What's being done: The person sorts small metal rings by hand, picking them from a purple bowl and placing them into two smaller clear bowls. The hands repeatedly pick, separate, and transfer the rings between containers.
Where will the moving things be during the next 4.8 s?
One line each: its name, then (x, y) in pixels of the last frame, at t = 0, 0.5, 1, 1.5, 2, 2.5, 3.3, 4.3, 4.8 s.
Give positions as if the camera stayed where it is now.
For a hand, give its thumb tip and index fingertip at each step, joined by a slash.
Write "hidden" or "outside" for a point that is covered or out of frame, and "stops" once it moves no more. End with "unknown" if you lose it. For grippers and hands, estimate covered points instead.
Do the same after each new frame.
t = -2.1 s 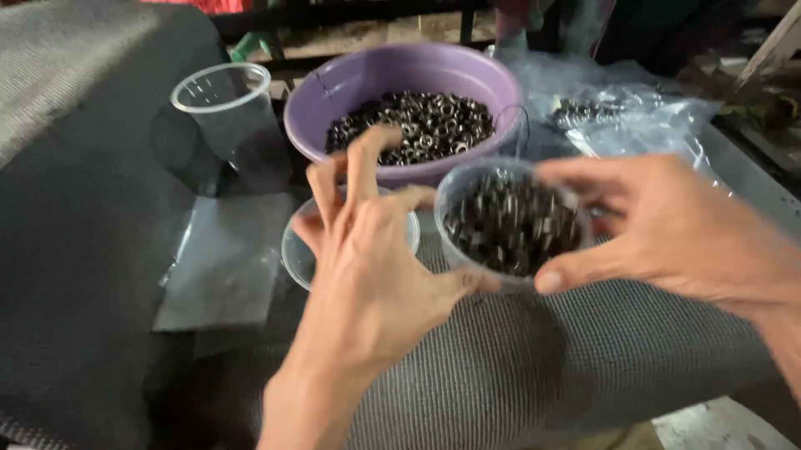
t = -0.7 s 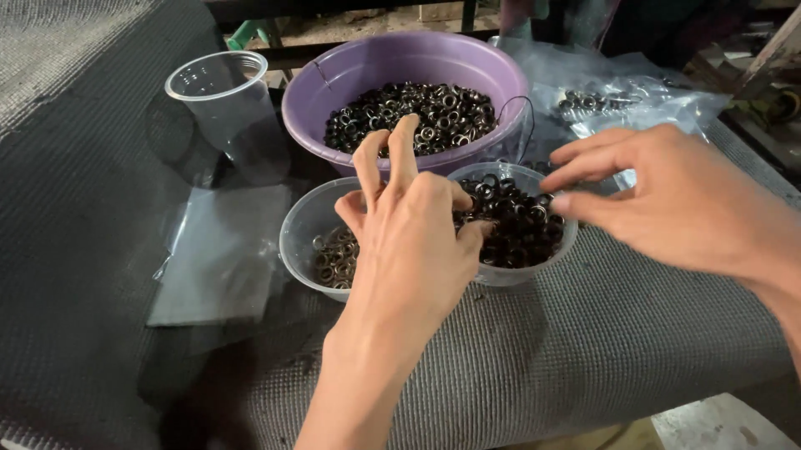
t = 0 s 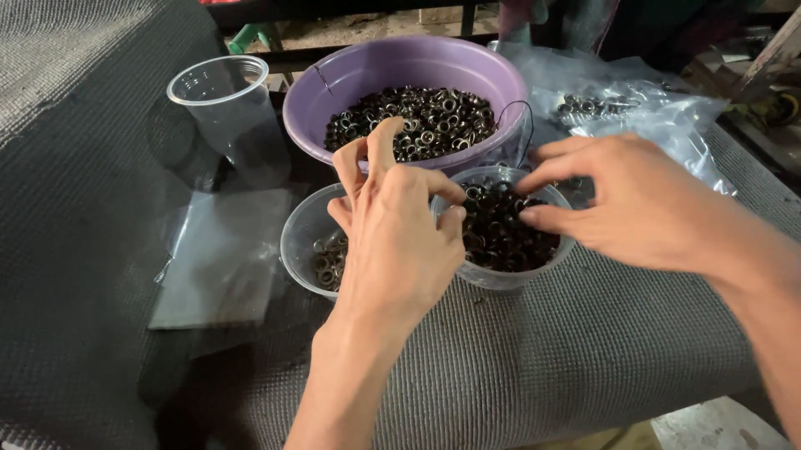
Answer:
left hand: (445, 219)/(460, 211) (474, 204)/(482, 176) (440, 218)/(462, 197) (433, 217)/(444, 204) (487, 246)/(494, 229) (496, 241)/(506, 238) (459, 213)/(450, 221) (460, 230)/(478, 239) (480, 255)/(488, 243)
right hand: (525, 217)/(513, 191) (503, 187)/(497, 182) (480, 257)/(483, 229) (509, 207)/(496, 198) (516, 206)/(504, 181) (533, 185)/(517, 172) (541, 180)/(535, 210) (521, 209)/(519, 211) (520, 215)/(525, 229)

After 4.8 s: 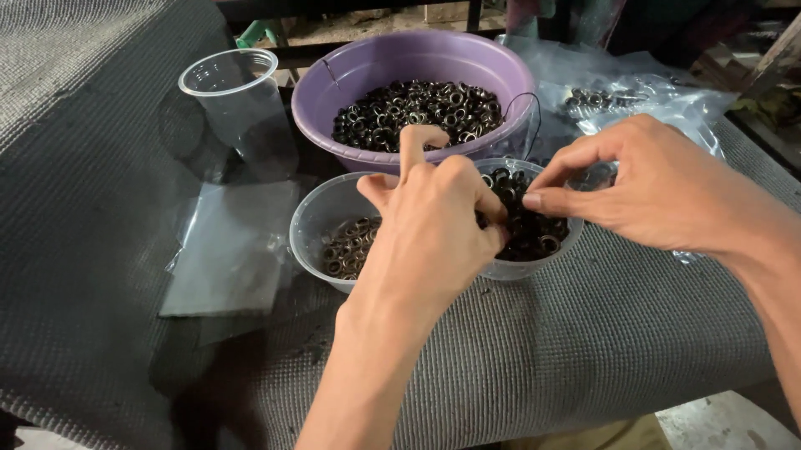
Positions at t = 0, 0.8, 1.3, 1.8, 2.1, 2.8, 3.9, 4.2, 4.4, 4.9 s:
left hand: (488, 242)/(496, 230) (462, 216)/(473, 208) (462, 224)/(477, 231) (467, 190)/(470, 180) (463, 221)/(454, 223) (446, 209)/(460, 198) (443, 182)/(446, 180) (452, 187)/(454, 185) (468, 199)/(469, 188) (517, 204)/(497, 206)
right hand: (528, 203)/(532, 218) (524, 196)/(501, 190) (510, 199)/(507, 193) (513, 192)/(507, 179) (502, 230)/(507, 216) (496, 227)/(485, 218) (516, 212)/(502, 204) (542, 184)/(529, 174) (548, 177)/(523, 172) (545, 181)/(547, 163)

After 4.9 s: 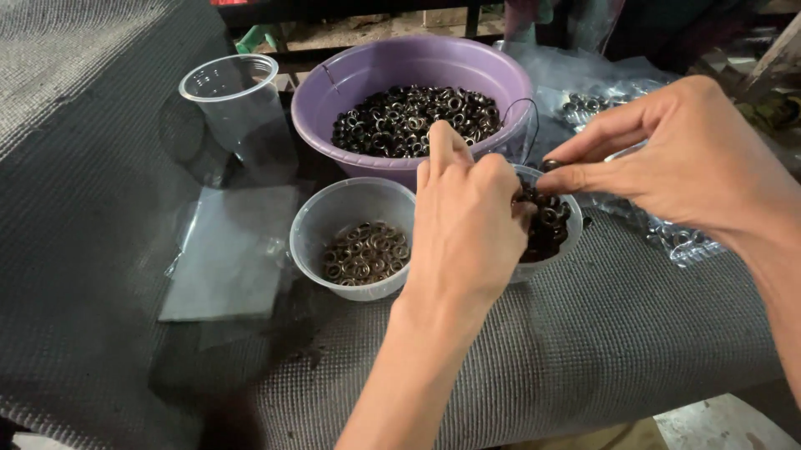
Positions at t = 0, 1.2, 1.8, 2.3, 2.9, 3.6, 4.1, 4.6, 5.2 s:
left hand: (513, 208)/(494, 210) (498, 252)/(488, 239) (486, 211)/(496, 201) (484, 207)/(498, 185) (461, 187)/(469, 180) (467, 185)/(477, 177) (475, 189)/(486, 180) (481, 193)/(495, 186) (480, 194)/(494, 187)
right hand: (542, 186)/(543, 168) (540, 251)/(527, 213) (526, 198)/(511, 186) (520, 187)/(528, 205) (522, 214)/(513, 211) (515, 193)/(497, 176) (524, 191)/(513, 186) (548, 218)/(535, 231) (549, 217)/(536, 218)

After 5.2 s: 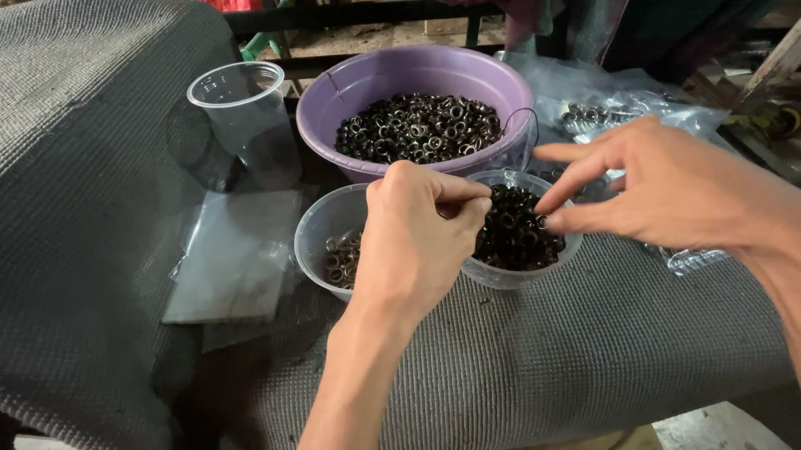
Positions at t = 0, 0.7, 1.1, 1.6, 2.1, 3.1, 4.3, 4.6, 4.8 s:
small dark metal ring: hidden (529, 170) (508, 153) (509, 160) (490, 156) hidden hidden hidden hidden
left hand: (481, 201)/(495, 194) (528, 183)/(539, 159) (510, 152)/(515, 140) (517, 183)/(518, 190) (492, 166)/(504, 148) (417, 156)/(402, 139) (377, 81)/(381, 76) (380, 76)/(390, 71) (388, 78)/(386, 64)
right hand: (549, 224)/(537, 225) (529, 177)/(516, 173) (517, 154)/(495, 161) (520, 163)/(503, 176) (549, 168)/(550, 182) (481, 134)/(473, 124) (426, 156)/(415, 140) (418, 76)/(402, 63) (398, 75)/(400, 72)

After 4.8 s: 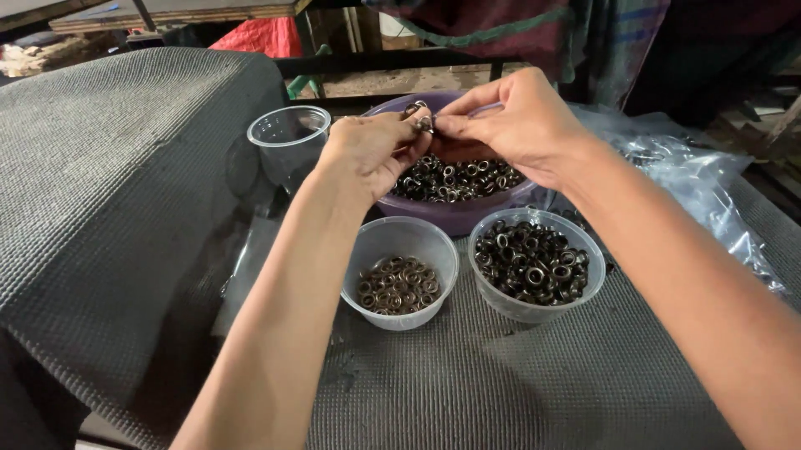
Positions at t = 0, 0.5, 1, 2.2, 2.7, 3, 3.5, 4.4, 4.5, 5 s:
clump of small metal rings: (418, 120) (410, 126) (403, 126) (402, 125) (398, 126) (399, 128) (401, 128) (392, 132) stops
left hand: (423, 128)/(422, 116) (415, 124)/(404, 124) (405, 122)/(407, 122) (410, 117)/(407, 125) (405, 119)/(402, 124) (407, 122)/(407, 125) (416, 130)/(418, 131) (402, 125)/(397, 129) stops
right hand: (435, 128)/(436, 126) (441, 125)/(441, 125) (433, 166)/(421, 170) (447, 105)/(447, 110) (429, 178)/(429, 166) (424, 149)/(420, 159) (410, 125)/(411, 130) (442, 142)/(437, 134) (436, 161)/(434, 153) (462, 130)/(456, 92)

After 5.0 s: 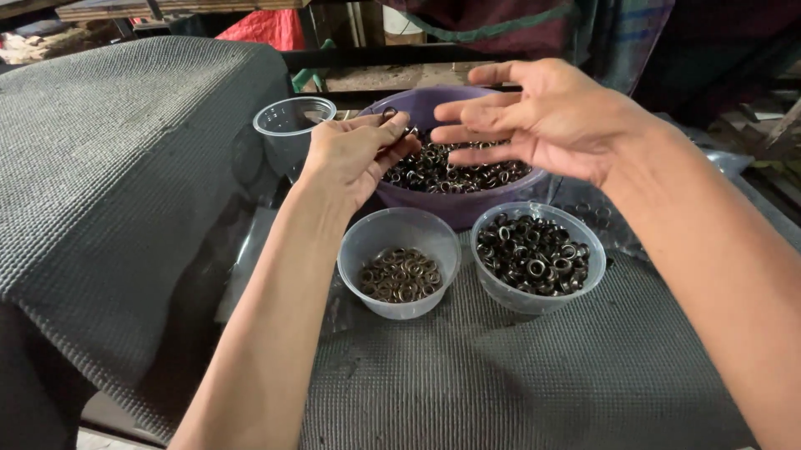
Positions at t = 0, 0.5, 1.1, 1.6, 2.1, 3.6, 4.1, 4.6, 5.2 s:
clump of small metal rings: (398, 121) (397, 123) (408, 127) (425, 129) (425, 132) (433, 121) (420, 119) (430, 122) (421, 130)
left hand: (406, 116)/(397, 119) (407, 118)/(406, 124) (429, 130)/(427, 132) (428, 132)/(429, 133) (426, 133)/(426, 133) (428, 117)/(431, 109) (413, 111)/(417, 111) (424, 115)/(425, 104) (424, 129)/(424, 124)
right hand: (466, 119)/(461, 83) (493, 183)/(482, 152) (410, 129)/(412, 125) (422, 137)/(422, 115) (431, 128)/(445, 120) (439, 127)/(436, 121) (461, 129)/(456, 132) (419, 105)/(420, 123) (418, 139)/(422, 128)

